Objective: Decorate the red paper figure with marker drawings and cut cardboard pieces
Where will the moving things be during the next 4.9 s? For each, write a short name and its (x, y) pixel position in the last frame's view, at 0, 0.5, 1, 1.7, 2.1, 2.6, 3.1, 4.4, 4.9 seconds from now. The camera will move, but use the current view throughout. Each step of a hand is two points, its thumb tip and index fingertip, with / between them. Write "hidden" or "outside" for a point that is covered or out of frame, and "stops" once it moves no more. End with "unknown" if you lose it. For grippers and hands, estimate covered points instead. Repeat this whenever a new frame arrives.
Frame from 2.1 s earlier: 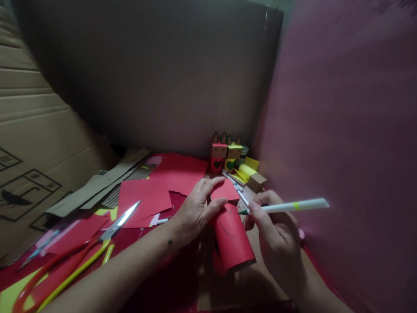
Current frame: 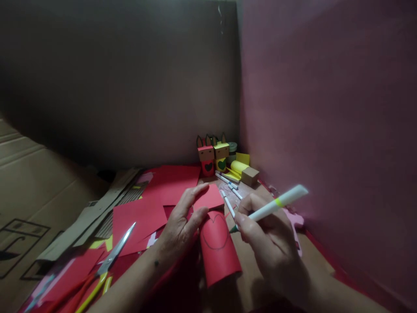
white marker with green tip: (269, 208) (275, 217) (279, 227) (282, 243) (280, 246) (288, 233) (281, 223) (288, 245) (286, 245)
right hand: (241, 213)/(247, 235) (241, 221)/(246, 242) (238, 228)/(242, 250) (230, 242)/(233, 258) (231, 242)/(231, 259) (238, 233)/(244, 255) (241, 225)/(242, 249) (235, 244)/(237, 259) (232, 245)/(234, 258)

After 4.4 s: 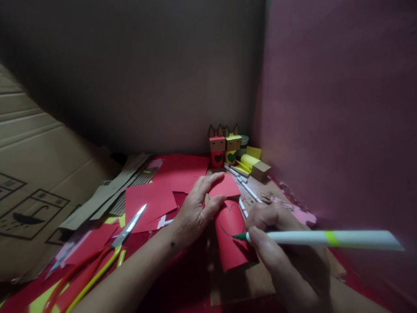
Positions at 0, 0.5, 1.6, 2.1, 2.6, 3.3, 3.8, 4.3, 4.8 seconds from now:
white marker with green tip: (316, 238) (313, 238) (317, 230) (312, 233) (319, 230) (320, 218) (315, 222) (310, 219) (316, 226)
right hand: (254, 231)/(256, 246) (250, 233)/(253, 245) (256, 224)/(257, 244) (252, 228)/(255, 246) (257, 226)/(260, 246) (265, 215)/(266, 240) (259, 219)/(263, 243) (257, 216)/(260, 238) (257, 220)/(261, 241)

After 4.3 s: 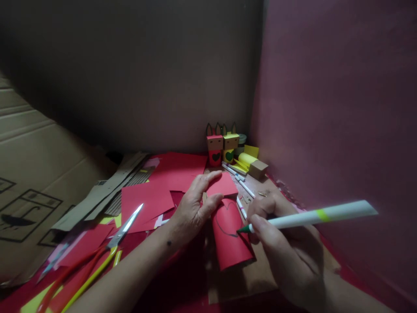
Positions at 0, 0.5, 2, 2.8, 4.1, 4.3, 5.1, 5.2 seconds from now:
white marker with green tip: (307, 217) (313, 224) (303, 211) (299, 207) (297, 208) (292, 202) stops
right hand: (255, 215)/(258, 236) (255, 218)/(258, 240) (257, 210)/(259, 230) (256, 209)/(257, 228) (255, 207)/(259, 227) stops

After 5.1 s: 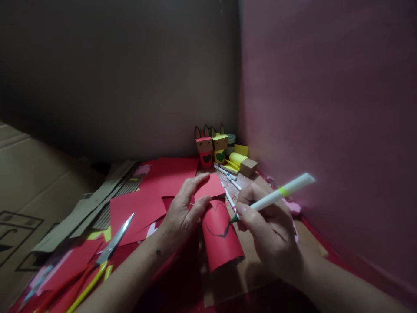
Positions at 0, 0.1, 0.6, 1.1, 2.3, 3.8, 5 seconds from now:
white marker with green tip: (273, 197) (273, 197) (270, 194) (267, 191) stops
right hand: (240, 203)/(245, 223) (240, 202)/(245, 223) (241, 200)/(242, 219) (240, 196)/(242, 215) (240, 194)/(241, 213) (237, 194)/(236, 209) (234, 193)/(234, 208)

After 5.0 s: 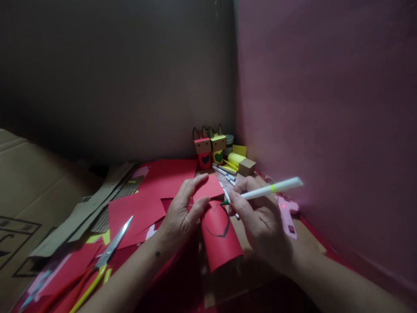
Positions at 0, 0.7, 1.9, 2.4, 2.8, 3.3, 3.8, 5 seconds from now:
white marker with green tip: (263, 191) (263, 194) (264, 198) (264, 196) (268, 196) (265, 200) (265, 196) (271, 252)
left hand: (207, 194)/(207, 175) (208, 193)/(208, 175) (208, 193)/(208, 175) (208, 194)/(208, 175) (208, 195)/(209, 176) (208, 194)/(208, 175) (208, 194)/(209, 175) (205, 193)/(197, 170)
right hand: (233, 192)/(233, 207) (233, 195)/(232, 208) (232, 197)/(232, 210) (231, 197)/(231, 209) (234, 198)/(233, 210) (231, 199)/(231, 211) (233, 196)/(234, 211) (233, 236)/(236, 208)

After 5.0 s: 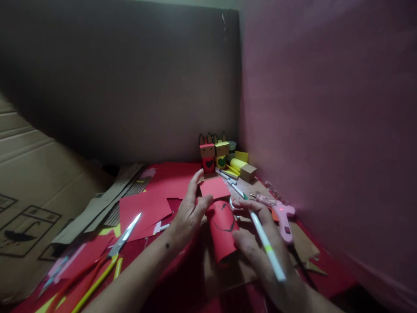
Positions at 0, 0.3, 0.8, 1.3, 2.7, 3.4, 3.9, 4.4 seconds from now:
red paper tube figure with box head: (221, 220) (217, 232) (215, 282) outside (165, 201) (163, 208) (161, 213) hidden
white marker with green tip: (265, 243) (265, 261) outside hidden (189, 215) (195, 244) (192, 246) (193, 247)
left hand: (209, 192)/(202, 172) (205, 202)/(196, 179) (200, 243)/(185, 202) outside/(131, 271) (153, 194)/(171, 183) (154, 199)/(166, 196) (154, 202)/(168, 200) unknown
right hand: (234, 228)/(237, 206) (230, 253)/(234, 218) outside/(257, 297) outside (170, 225)/(177, 192) (179, 226)/(176, 215) (177, 229)/(172, 222) (177, 230)/(172, 224)

